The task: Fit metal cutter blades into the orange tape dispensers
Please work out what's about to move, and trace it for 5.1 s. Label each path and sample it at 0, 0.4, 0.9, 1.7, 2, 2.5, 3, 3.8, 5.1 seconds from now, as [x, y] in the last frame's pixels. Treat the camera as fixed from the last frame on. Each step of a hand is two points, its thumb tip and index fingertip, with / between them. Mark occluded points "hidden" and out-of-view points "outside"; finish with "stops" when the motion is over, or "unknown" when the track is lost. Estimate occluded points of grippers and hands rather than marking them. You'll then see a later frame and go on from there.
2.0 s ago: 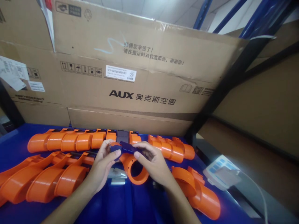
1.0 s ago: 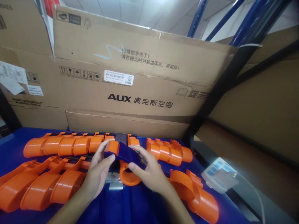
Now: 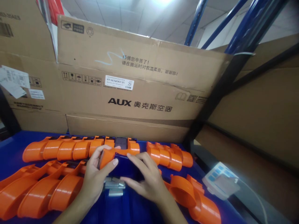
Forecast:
orange tape dispenser: [117, 159] [125, 176] [118, 165] [148, 144] [146, 145] [145, 148] stops
orange tape dispenser: [16, 194] [16, 194] [16, 194] [16, 194] [16, 194] [16, 194] [1, 199] [47, 163] hidden
blue plastic guard flap: [125, 167] [127, 154] [112, 152] hidden hidden hidden hidden hidden hidden
left hand: [118, 158]/[110, 147] [115, 161]/[116, 148] [105, 147]/[106, 153] [113, 152]/[116, 151] [117, 156]/[120, 155] [118, 172]/[123, 167] [38, 166]/[58, 143] [47, 202]/[64, 153] unknown
right hand: [124, 178]/[127, 153] [137, 157]/[128, 169] [121, 199]/[126, 164] [147, 142]/[152, 137] [144, 143]/[149, 138] [146, 145]/[147, 142] [147, 146]/[145, 148] [145, 152]/[138, 149] [121, 185]/[119, 179]

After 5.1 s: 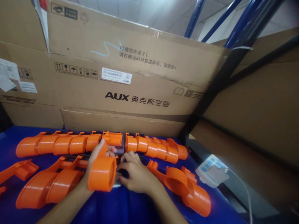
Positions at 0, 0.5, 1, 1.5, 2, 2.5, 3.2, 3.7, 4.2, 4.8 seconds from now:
orange tape dispenser: hidden [106, 169] [110, 172] [115, 176] [115, 176] [118, 178] [115, 180] [106, 176] [102, 170] [115, 174]
metal cutter blade: hidden hidden [131, 145] [134, 143] [133, 144] [127, 142] [124, 144] [119, 140] [113, 134] [118, 138]
right hand: [119, 177]/[117, 172] [116, 179]/[116, 180] [132, 146]/[132, 148] [137, 143]/[135, 146] [137, 144]/[134, 147] [131, 150]/[128, 141] [139, 153]/[128, 142] [128, 170]/[124, 166] [118, 169]/[117, 164] [133, 150]/[132, 146]

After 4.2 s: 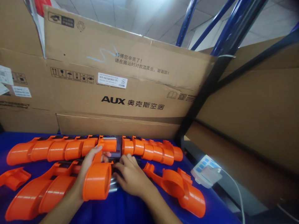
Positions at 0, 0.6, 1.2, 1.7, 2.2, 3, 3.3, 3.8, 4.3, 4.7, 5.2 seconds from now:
orange tape dispenser: [99, 175] [111, 179] [114, 186] [115, 186] [110, 183] [110, 183] [110, 184] [110, 183] [112, 184] stops
metal cutter blade: [110, 138] [115, 142] [118, 148] [120, 149] [115, 144] [116, 144] [116, 145] [116, 144] [115, 146] stops
black plastic roller piece: hidden [128, 150] [126, 151] [123, 154] [115, 148] [116, 148] stops
small blue plastic side plate: hidden hidden hidden hidden hidden hidden hidden [128, 155] [131, 148] [126, 153] [126, 156]
left hand: [104, 146]/[106, 149] [112, 150]/[110, 145] [119, 157]/[116, 148] [121, 159]/[119, 147] [115, 152]/[114, 149] [115, 153]/[112, 148] [115, 153]/[113, 149] [114, 152]/[112, 148] [117, 154]/[115, 149] [116, 152]/[114, 149] [117, 154]/[115, 149]
right hand: [115, 174]/[114, 168] [129, 153]/[128, 149] [130, 155]/[128, 148] [127, 158]/[124, 150] [128, 160]/[126, 157] [120, 170]/[122, 168] [120, 170]/[121, 170] [130, 155]/[130, 152] [132, 151]/[135, 148] [126, 154]/[128, 154] [129, 159]/[129, 160]

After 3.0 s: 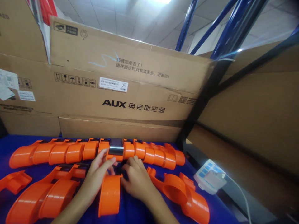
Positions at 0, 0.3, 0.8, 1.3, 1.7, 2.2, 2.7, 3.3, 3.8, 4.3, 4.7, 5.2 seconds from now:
orange tape dispenser: [110, 188] [110, 188] [110, 188] [112, 189] [112, 187] [113, 188] [114, 189] [114, 189] [114, 190] [113, 196] [114, 195] [112, 197]
black plastic roller piece: [116, 152] [116, 152] [116, 152] [115, 154] [114, 153] [116, 154] [118, 156] [118, 156] [118, 156] [121, 159] hidden hidden
small blue plastic side plate: hidden hidden [128, 159] [131, 152] [126, 156] [126, 160] [126, 162] [125, 162] [124, 162] [128, 165] [123, 164] [121, 163]
left hand: [115, 157]/[113, 152] [115, 156]/[114, 152] [114, 155]/[112, 151] [117, 157]/[115, 152] [116, 155]/[114, 152] [117, 157]/[115, 152] [120, 159]/[116, 151] [120, 159]/[117, 151] [120, 160]/[116, 151] [123, 162]/[119, 147] [124, 166]/[125, 154] [123, 164]/[124, 153]
right hand: [120, 175]/[122, 172] [120, 174]/[121, 174] [130, 159]/[130, 155] [132, 155]/[135, 151] [127, 158]/[128, 158] [129, 162]/[130, 164] [128, 162]/[129, 168] [126, 164]/[127, 169] [126, 164]/[127, 169] [132, 158]/[126, 148] [127, 160]/[126, 151] [125, 163]/[129, 162]

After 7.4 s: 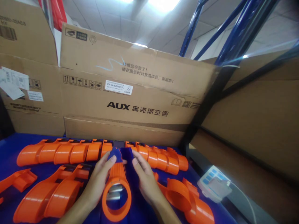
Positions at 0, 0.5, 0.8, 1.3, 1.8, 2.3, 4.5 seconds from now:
orange tape dispenser: [116, 189] [132, 173] [131, 173] [131, 174] [123, 174] [119, 159] hidden
small blue plastic side plate: [115, 155] [120, 164] [119, 162] [118, 163] hidden hidden hidden
blue plastic guard flap: [128, 155] [134, 155] [133, 158] [131, 160] [129, 166] [127, 169] hidden
left hand: [115, 155]/[119, 150] [122, 164]/[118, 151] [121, 161]/[117, 149] [120, 163]/[117, 149] [112, 160]/[112, 147] [118, 162]/[114, 149] unknown
right hand: [133, 158]/[130, 149] [139, 161]/[136, 152] [135, 164]/[132, 154] [134, 164]/[132, 154] [127, 175]/[128, 153] [126, 173]/[129, 155] [158, 157]/[140, 150]

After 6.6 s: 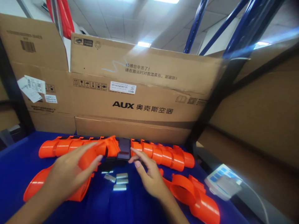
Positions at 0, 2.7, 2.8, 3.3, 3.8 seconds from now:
orange tape dispenser: [93, 156] [113, 176] [113, 175] [118, 180] [119, 182]
left hand: [98, 158]/[96, 142] [117, 149]/[119, 161] [117, 149]/[118, 161] [122, 152]/[121, 163] [123, 154]/[122, 162]
right hand: [135, 161]/[131, 150] [128, 177]/[128, 176] [130, 171]/[129, 171] [143, 149]/[141, 151] [142, 149]/[141, 152]

